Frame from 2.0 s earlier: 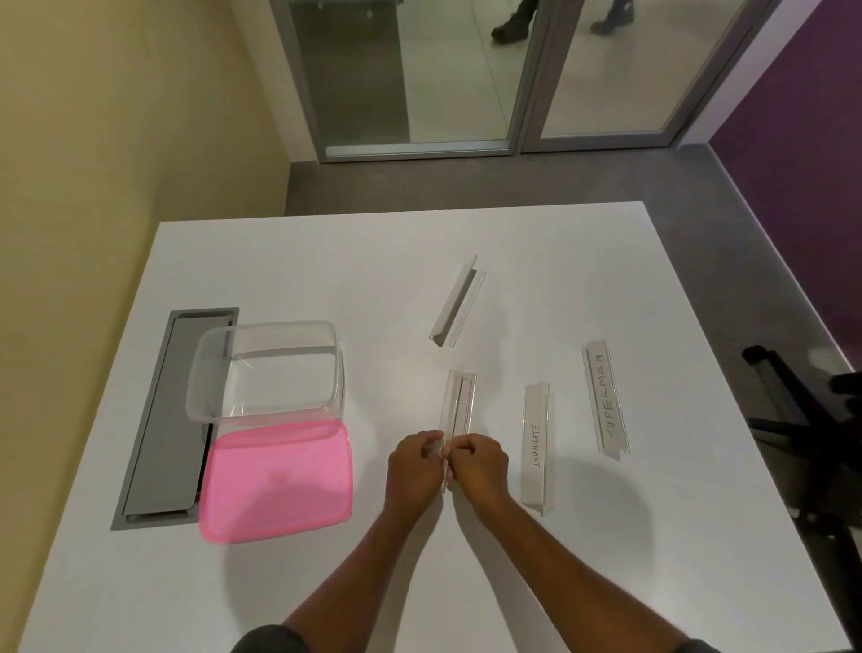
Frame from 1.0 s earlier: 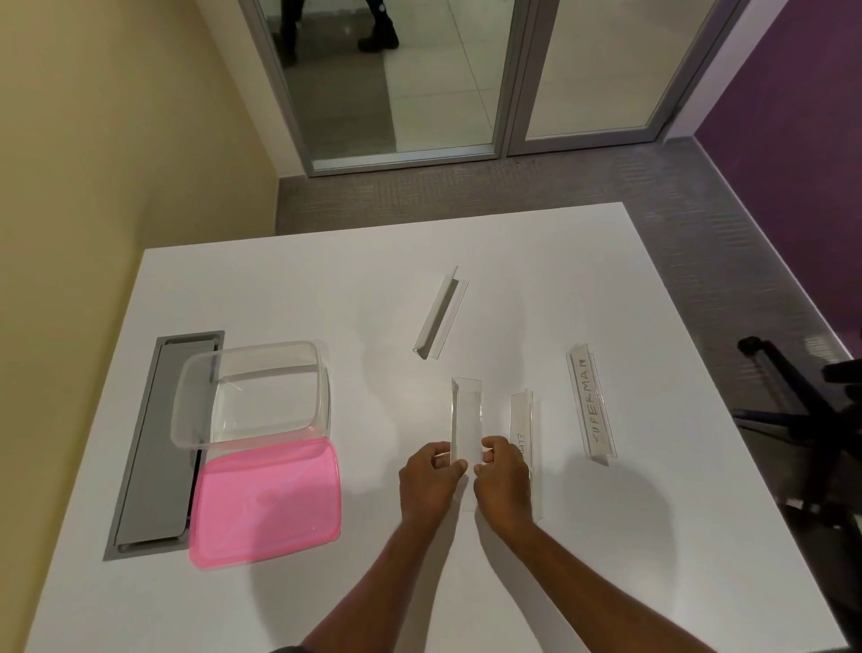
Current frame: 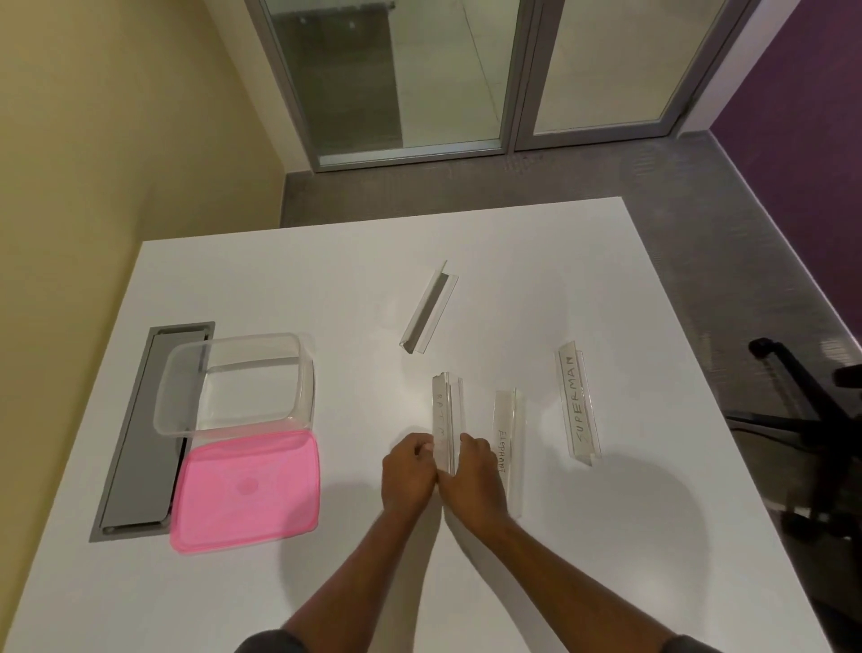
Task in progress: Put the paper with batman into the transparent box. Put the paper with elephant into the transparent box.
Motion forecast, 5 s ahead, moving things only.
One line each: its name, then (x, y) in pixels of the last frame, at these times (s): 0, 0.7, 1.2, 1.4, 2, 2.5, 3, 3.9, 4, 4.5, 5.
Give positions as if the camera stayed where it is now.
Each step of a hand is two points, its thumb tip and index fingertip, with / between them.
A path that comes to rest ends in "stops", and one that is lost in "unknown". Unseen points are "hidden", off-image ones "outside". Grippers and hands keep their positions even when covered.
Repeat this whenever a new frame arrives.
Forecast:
batman paper in clear holder: (446, 424) (420, 438) (414, 439) (412, 440) (400, 420) (283, 389) (233, 377) (247, 379) stops
left hand: (423, 446)/(437, 452) (372, 436)/(382, 394) (357, 438)/(369, 432) (355, 441)/(371, 431) (327, 421)/(357, 404) (190, 396)/(229, 371) (166, 390)/(181, 384) (193, 388)/(211, 369) (193, 387)/(211, 370) (257, 354)/(260, 343) (410, 439)/(416, 432)
right hand: (435, 464)/(455, 443) (447, 473)/(436, 443) (453, 445)/(437, 440) (450, 460)/(438, 440) (453, 433)/(427, 403) (329, 391)/(304, 361) (284, 369)/(265, 360) (289, 376)/(276, 369) (288, 376)/(274, 369) (288, 367)/(295, 345) (479, 444)/(494, 428)

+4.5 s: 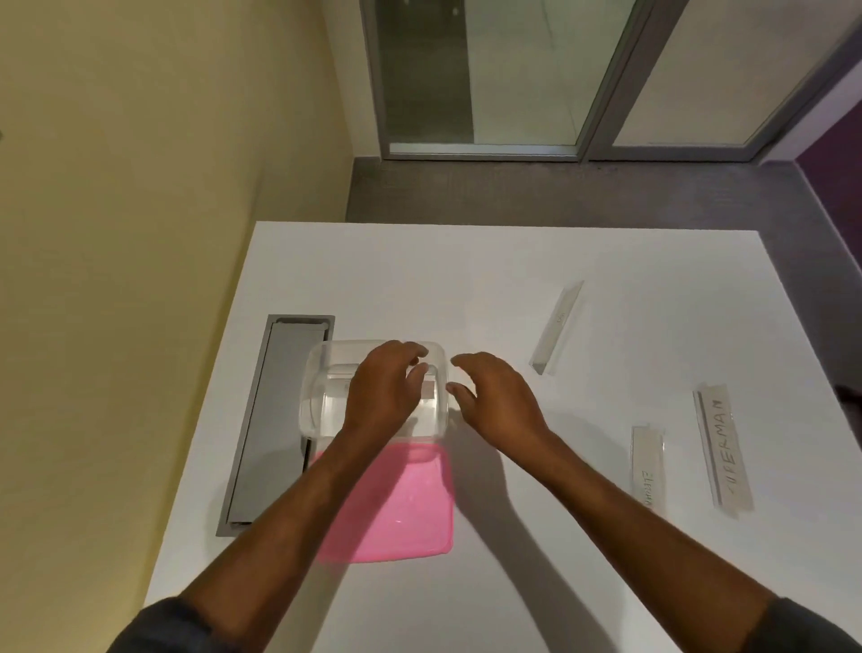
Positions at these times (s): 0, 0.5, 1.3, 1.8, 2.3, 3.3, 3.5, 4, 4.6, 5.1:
elephant paper in clear holder: (648, 485) (648, 485) (645, 492) (626, 481) (635, 494) (606, 478) (573, 460) (429, 414) (370, 411) (375, 421)
left hand: (427, 367)/(427, 355) (582, 477)/(584, 470) (645, 519)/(647, 508) (631, 505)/(635, 501) (612, 490)/(615, 487) (549, 475)/(574, 450) (511, 464)/(540, 436) (352, 423)/(386, 386) (318, 417)/(334, 401) (325, 418)/(340, 407)
right hand: (462, 386)/(464, 361) (653, 492)/(664, 475) (660, 535)/(672, 506) (676, 526)/(661, 489) (683, 517)/(665, 487) (673, 505)/(653, 476) (651, 492)/(624, 454) (506, 419)/(471, 393) (426, 412)/(416, 403) (424, 409)/(413, 401)

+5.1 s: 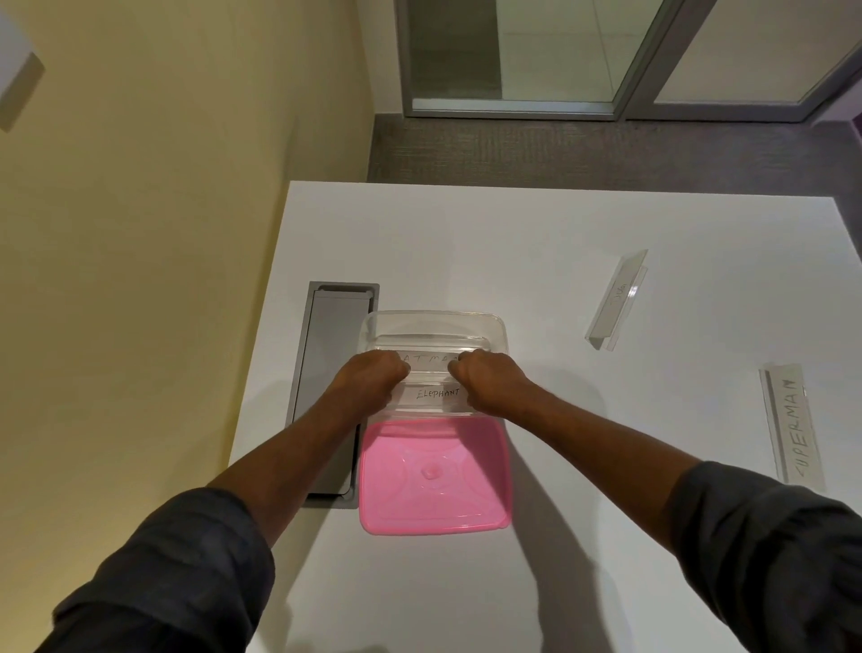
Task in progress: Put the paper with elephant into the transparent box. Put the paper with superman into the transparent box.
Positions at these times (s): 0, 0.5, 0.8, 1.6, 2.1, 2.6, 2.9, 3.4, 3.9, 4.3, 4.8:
superman paper in clear holder: (793, 432) (793, 432) (793, 432) (793, 432) (800, 428) (802, 424) (810, 421) (851, 434) (861, 437) (837, 449) (817, 460)
left hand: (378, 391)/(392, 380) (408, 384)/(408, 362) (461, 359)/(463, 361) (741, 455)/(751, 460) (814, 465)/(802, 456) (823, 456)/(808, 462) (848, 459)/(809, 447) outside/(837, 438) (861, 467)/(849, 442) (820, 461)/(834, 431) (781, 452)/(793, 434)
right hand: (480, 383)/(467, 375) (470, 387)/(463, 371) (485, 382)/(481, 361) (815, 454)/(816, 442) (833, 474)/(837, 468) (833, 467)/(846, 470) (850, 475)/(851, 470) outside outside outside outside

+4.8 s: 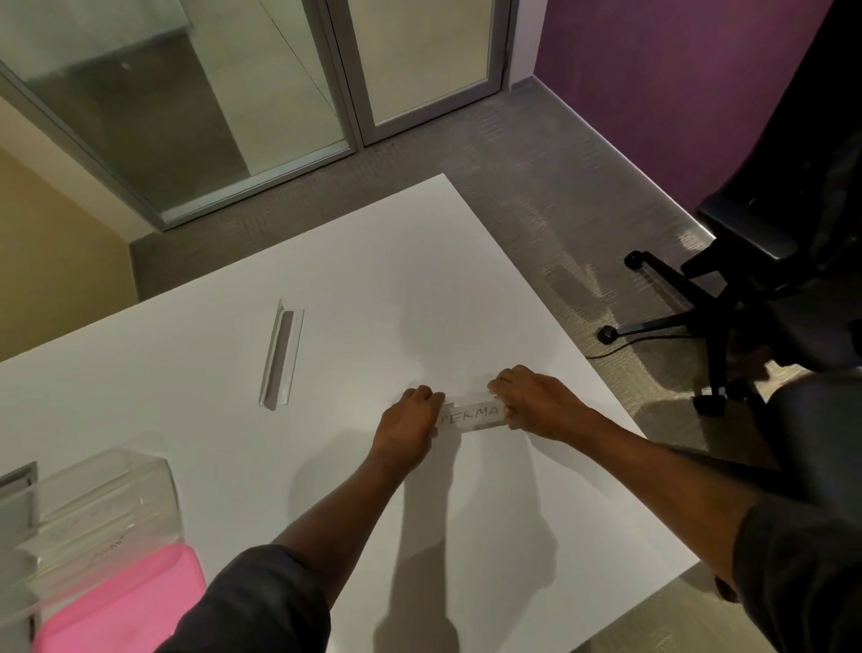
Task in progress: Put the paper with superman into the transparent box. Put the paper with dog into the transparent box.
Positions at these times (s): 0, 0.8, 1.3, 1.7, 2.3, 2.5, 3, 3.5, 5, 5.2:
superman paper in clear holder: (470, 412) (243, 467) (70, 513) (56, 516) (79, 522) stops
dog paper in clear holder: (280, 355) (280, 355) (280, 355) (280, 355) (280, 355) (280, 355) (280, 355) (272, 353) (321, 357) (313, 360)
left hand: (426, 428)/(436, 403) (175, 504)/(192, 459) outside/(7, 512) outside/(6, 517) (16, 541)/(30, 526) (20, 545)/(31, 526) (40, 479)/(42, 462) (187, 409)/(192, 400) (294, 393)/(289, 367) (298, 396)/(284, 374)
right hand: (522, 422)/(503, 391) (293, 450)/(265, 431) (112, 493)/(94, 471) (100, 490)/(89, 479) (122, 489)/(112, 488) (118, 493)/(108, 489) (117, 444)/(123, 428) (231, 390)/(262, 380) (349, 361)/(331, 329) (326, 342)/(322, 328)

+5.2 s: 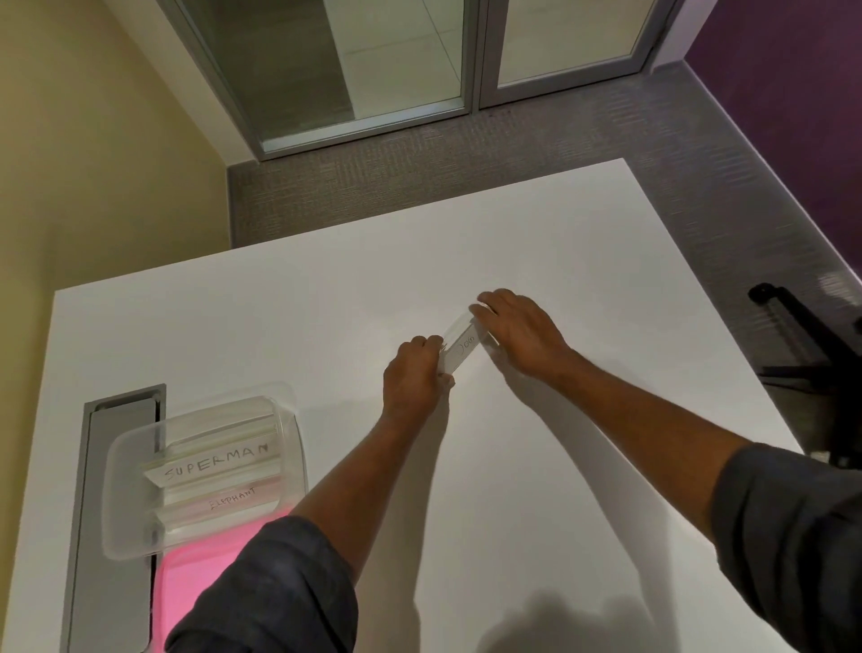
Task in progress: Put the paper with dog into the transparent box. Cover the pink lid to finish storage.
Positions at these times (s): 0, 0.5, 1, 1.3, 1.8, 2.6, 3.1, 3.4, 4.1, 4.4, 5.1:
dog paper in clear holder: (459, 343) (453, 355) (419, 376) (327, 414) (182, 484) (214, 504) (218, 507) (218, 507) (218, 507) (218, 507) hidden
pink plastic lid: (226, 586) (226, 586) (226, 586) (226, 586) (226, 586) (226, 586) (226, 586) (226, 586) (245, 606) (233, 626) (166, 581)
left hand: (448, 383)/(435, 355) (416, 383)/(421, 371) (352, 393)/(366, 378) (231, 442)/(268, 408) (97, 519)/(131, 476) (154, 515)/(175, 497) (134, 505)/(138, 482) (65, 586)/(72, 591) outside outside outside/(27, 649)
right hand: (492, 331)/(486, 313) (492, 340)/(496, 347) (468, 384)/(454, 353) (372, 428)/(357, 389) (229, 484)/(220, 457) (263, 485)/(252, 476) (228, 482)/(219, 459) (288, 495)/(289, 482) (326, 600)/(321, 609) (331, 606)/(302, 607) (234, 581)/(250, 586)

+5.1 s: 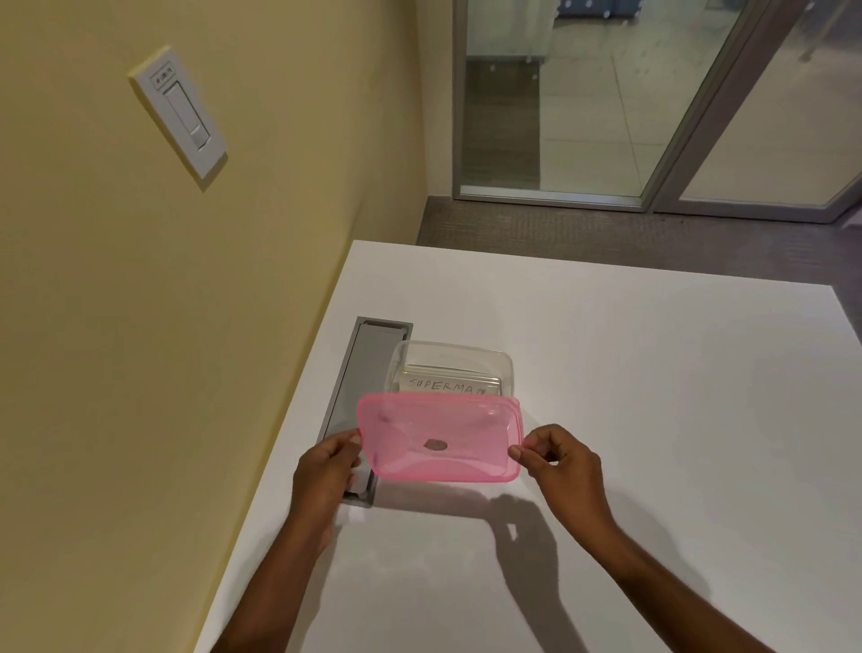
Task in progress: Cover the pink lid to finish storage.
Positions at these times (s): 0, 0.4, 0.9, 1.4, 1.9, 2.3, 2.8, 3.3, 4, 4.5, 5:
pink plastic lid: (439, 438) (444, 396) stops
left hand: (358, 440)/(363, 435) (376, 393)/(385, 387) (386, 382)/(385, 374) (401, 340)/(401, 340) (400, 340)/(399, 344) (400, 340)/(399, 346) (402, 340)/(400, 348) (397, 340)/(398, 347) (411, 316)/(408, 343) (409, 315)/(407, 344) (394, 351)/(385, 377)
right hand: (514, 447)/(528, 454) (509, 405)/(517, 420) (507, 397)/(513, 413) (508, 396)/(517, 410) (491, 403)/(515, 410) (493, 418)/(508, 423) (496, 384)/(508, 387) (497, 363)/(507, 368) (498, 363)/(503, 359) (505, 364)/(507, 365) (510, 369)/(515, 400)

